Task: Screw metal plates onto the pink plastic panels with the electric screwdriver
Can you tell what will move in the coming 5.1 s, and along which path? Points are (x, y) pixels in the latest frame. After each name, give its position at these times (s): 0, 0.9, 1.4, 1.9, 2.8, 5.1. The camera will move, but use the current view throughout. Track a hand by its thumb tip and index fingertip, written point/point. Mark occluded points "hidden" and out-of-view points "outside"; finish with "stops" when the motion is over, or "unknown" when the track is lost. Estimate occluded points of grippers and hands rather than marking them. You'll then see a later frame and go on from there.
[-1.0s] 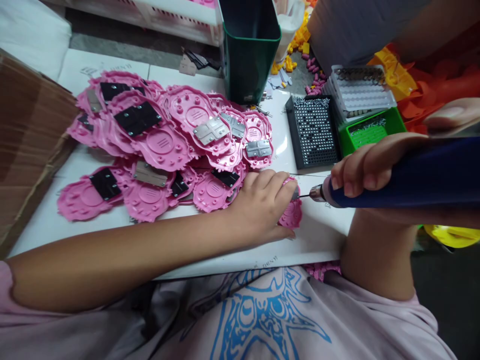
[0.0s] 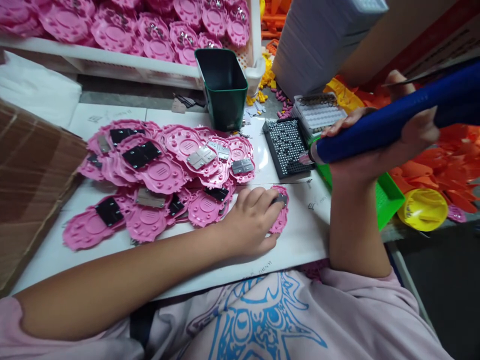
blue electric screwdriver: (390, 122) (387, 119) (369, 159) (352, 160) (365, 161) (390, 140)
pink plastic panel with grey metal plate: (277, 210) (279, 205) (280, 204) (279, 205) (280, 206) (161, 144)
left hand: (276, 233)/(282, 205) (271, 224)/(283, 209) (277, 217)/(276, 208) (277, 217)/(275, 209) (276, 217)/(276, 208) outside
right hand: (435, 110)/(397, 83) (412, 105)/(381, 87) (455, 146)/(384, 111) (423, 166)/(360, 119) (433, 167)/(354, 138) (403, 148)/(360, 126)

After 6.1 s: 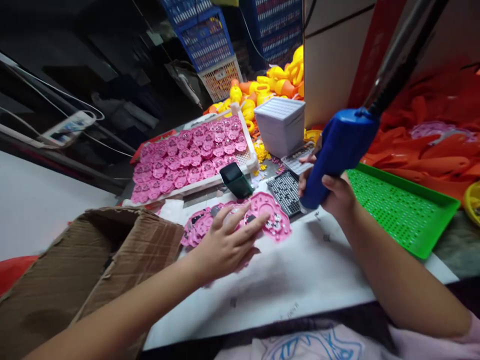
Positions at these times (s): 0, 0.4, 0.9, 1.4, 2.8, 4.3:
blue electric screwdriver: (337, 155) (332, 153) (335, 153) (330, 162) (324, 171) (328, 166)
pink plastic panel: (270, 216) (297, 256) stops
black metal plate: hidden hidden hidden hidden (214, 180) (305, 264)
left hand: (255, 246)/(260, 234) (285, 302)/(290, 271) (285, 289)/(286, 273) (215, 194)/(216, 193) (218, 188)/(218, 178) (305, 270)/(304, 267)

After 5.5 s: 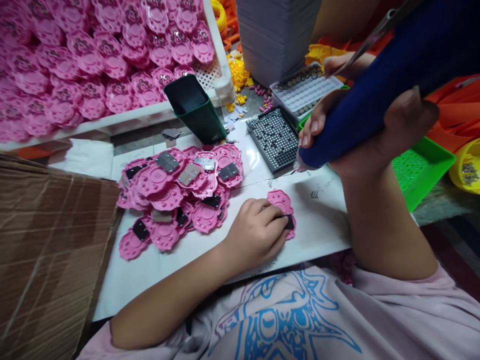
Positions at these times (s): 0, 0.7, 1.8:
blue electric screwdriver: (386, 90) (379, 98) outside
pink plastic panel: (281, 214) (281, 213) (267, 206)
black metal plate: (288, 222) (288, 221) (276, 215)
left hand: (286, 228)/(287, 223) (287, 229)/(287, 223) (272, 215)/(270, 222)
right hand: (416, 90)/(342, 70) (413, 95)/(345, 67) (353, 39)/(331, 48)

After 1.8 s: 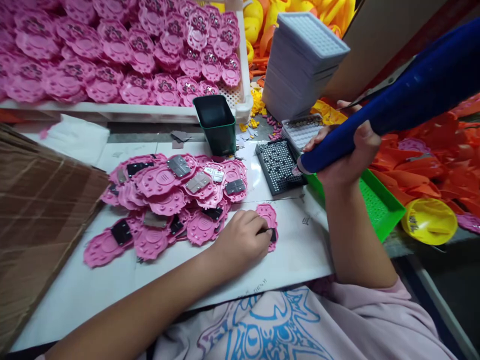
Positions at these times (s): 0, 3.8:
blue electric screwdriver: (386, 110) (334, 137)
left hand: (268, 235)/(264, 241) (271, 250)/(274, 234)
right hand: (363, 124)/(346, 121) (362, 125)/(336, 112)

